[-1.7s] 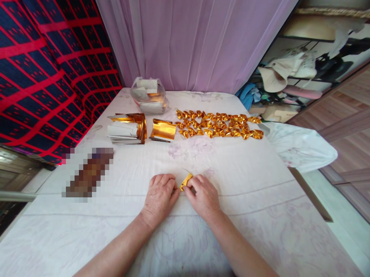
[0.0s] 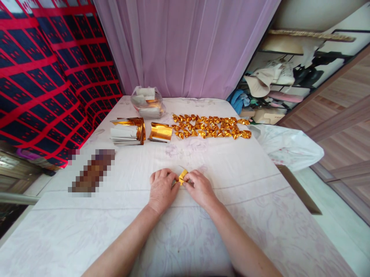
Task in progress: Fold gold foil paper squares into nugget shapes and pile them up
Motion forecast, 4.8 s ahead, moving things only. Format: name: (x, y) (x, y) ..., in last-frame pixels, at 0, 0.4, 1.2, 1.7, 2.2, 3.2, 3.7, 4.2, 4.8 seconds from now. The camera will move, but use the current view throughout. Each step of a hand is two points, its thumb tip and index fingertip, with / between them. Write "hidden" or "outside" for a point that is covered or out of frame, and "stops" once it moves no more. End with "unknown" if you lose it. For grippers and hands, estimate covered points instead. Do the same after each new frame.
small folded gold foil paper: (182, 178) (181, 179) (181, 179) (183, 176) (182, 176) (176, 183) (173, 187) stops
left hand: (177, 182)/(178, 181) (172, 183)/(176, 180) (168, 184)/(173, 180) (179, 193)/(182, 184) (181, 184)/(178, 180) (170, 185)/(173, 185) (170, 188)/(172, 187) stops
right hand: (185, 183)/(184, 183) (186, 183)/(184, 183) (189, 182)/(183, 184) (195, 180)/(187, 179) (194, 181)/(187, 177) (182, 187)/(176, 184) (178, 195)/(174, 195) (180, 189)/(179, 191) (181, 186)/(182, 189)

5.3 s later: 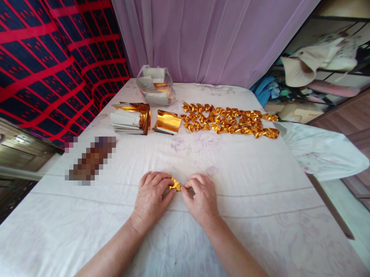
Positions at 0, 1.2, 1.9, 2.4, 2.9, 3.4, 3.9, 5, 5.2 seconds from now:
left hand: (174, 188)/(174, 185) (175, 183)/(173, 185) (176, 183)/(173, 185) (171, 187)/(172, 184) (171, 187)/(173, 185) (172, 187)/(173, 184) (163, 185)/(173, 180) (173, 191)/(175, 181) (172, 191)/(174, 181)
right hand: (185, 187)/(185, 190) (183, 186)/(184, 189) (185, 186)/(184, 186) (181, 187)/(182, 186) (184, 187)/(182, 186) (188, 192)/(178, 186) (182, 193)/(178, 186) (179, 190)/(180, 187) (179, 189)/(180, 188)

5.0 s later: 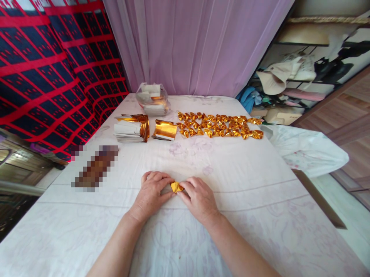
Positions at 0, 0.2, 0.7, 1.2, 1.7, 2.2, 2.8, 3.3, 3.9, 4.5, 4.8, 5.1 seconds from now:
left hand: (174, 192)/(175, 182) (173, 192)/(174, 182) (178, 192)/(174, 184) (174, 189)/(175, 188) (175, 186)/(175, 190) (176, 185)/(173, 189) (175, 183)/(171, 188) (175, 183)/(170, 189) (173, 185)/(170, 185) (173, 185)/(180, 179) stops
right hand: (179, 191)/(180, 188) (179, 189)/(180, 188) (182, 193)/(181, 188) (185, 189)/(182, 189) (187, 185)/(187, 189) (186, 183)/(186, 188) (187, 182)/(187, 187) (186, 182)/(187, 187) (188, 182)/(187, 186) (188, 187)/(181, 181) (192, 190)/(184, 182) (202, 194)/(191, 188)

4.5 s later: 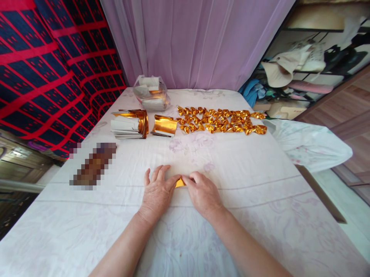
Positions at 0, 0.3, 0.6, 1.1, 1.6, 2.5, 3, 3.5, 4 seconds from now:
left hand: (173, 182)/(180, 176) (174, 182)/(179, 176) (174, 181)/(180, 176) (172, 181)/(174, 175) (167, 184)/(167, 169) (163, 189)/(169, 178) (171, 185)/(172, 185) (176, 177)/(177, 177) (179, 189)/(181, 178)
right hand: (189, 184)/(182, 178) (193, 186)/(184, 179) (203, 191)/(192, 185) (183, 175)/(179, 176) (177, 177)/(178, 176) (187, 182)/(184, 182) (187, 185)/(184, 187) (185, 192)/(183, 190) (182, 192)/(181, 190)

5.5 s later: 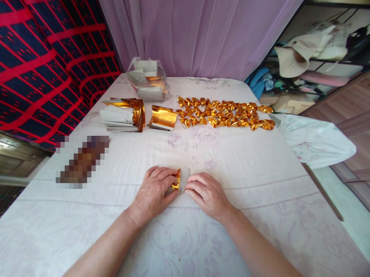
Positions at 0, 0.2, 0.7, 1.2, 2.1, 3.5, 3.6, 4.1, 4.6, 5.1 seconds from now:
left hand: (177, 189)/(178, 184) (179, 189)/(179, 183) (179, 190)/(179, 183) (180, 190)/(179, 183) (180, 189)/(179, 184) (176, 190)/(179, 185) (175, 190)/(179, 185) (178, 188)/(178, 184) (175, 185)/(183, 180) (168, 182)/(182, 178)
right hand: (186, 188)/(185, 190) (184, 184)/(185, 188) (183, 182)/(184, 187) (184, 183)/(184, 187) (184, 184)/(184, 187) (189, 182)/(185, 183) (189, 181)/(185, 183) (190, 181)/(186, 183) (200, 180)/(190, 174) (198, 182)/(188, 176)

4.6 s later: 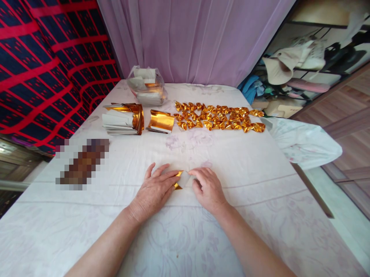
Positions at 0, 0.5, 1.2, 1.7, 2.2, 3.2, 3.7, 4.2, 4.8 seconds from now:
small folded gold foil paper: (179, 180) (177, 179) (179, 178) (177, 179) (171, 179) stops
left hand: (173, 185)/(180, 180) (167, 183)/(179, 179) (177, 192)/(179, 182) (174, 187)/(176, 185) (163, 179)/(167, 177) (161, 183)/(170, 182) (165, 186)/(170, 183) (165, 186)/(175, 184) (164, 184)/(175, 183)
right hand: (197, 180)/(187, 175) (195, 182)/(186, 176) (192, 184)/(183, 179) (188, 185)/(180, 181) (181, 190)/(177, 191) (180, 188)/(175, 186) (183, 186)/(176, 186) (188, 191)/(175, 188) (183, 196)/(175, 189)

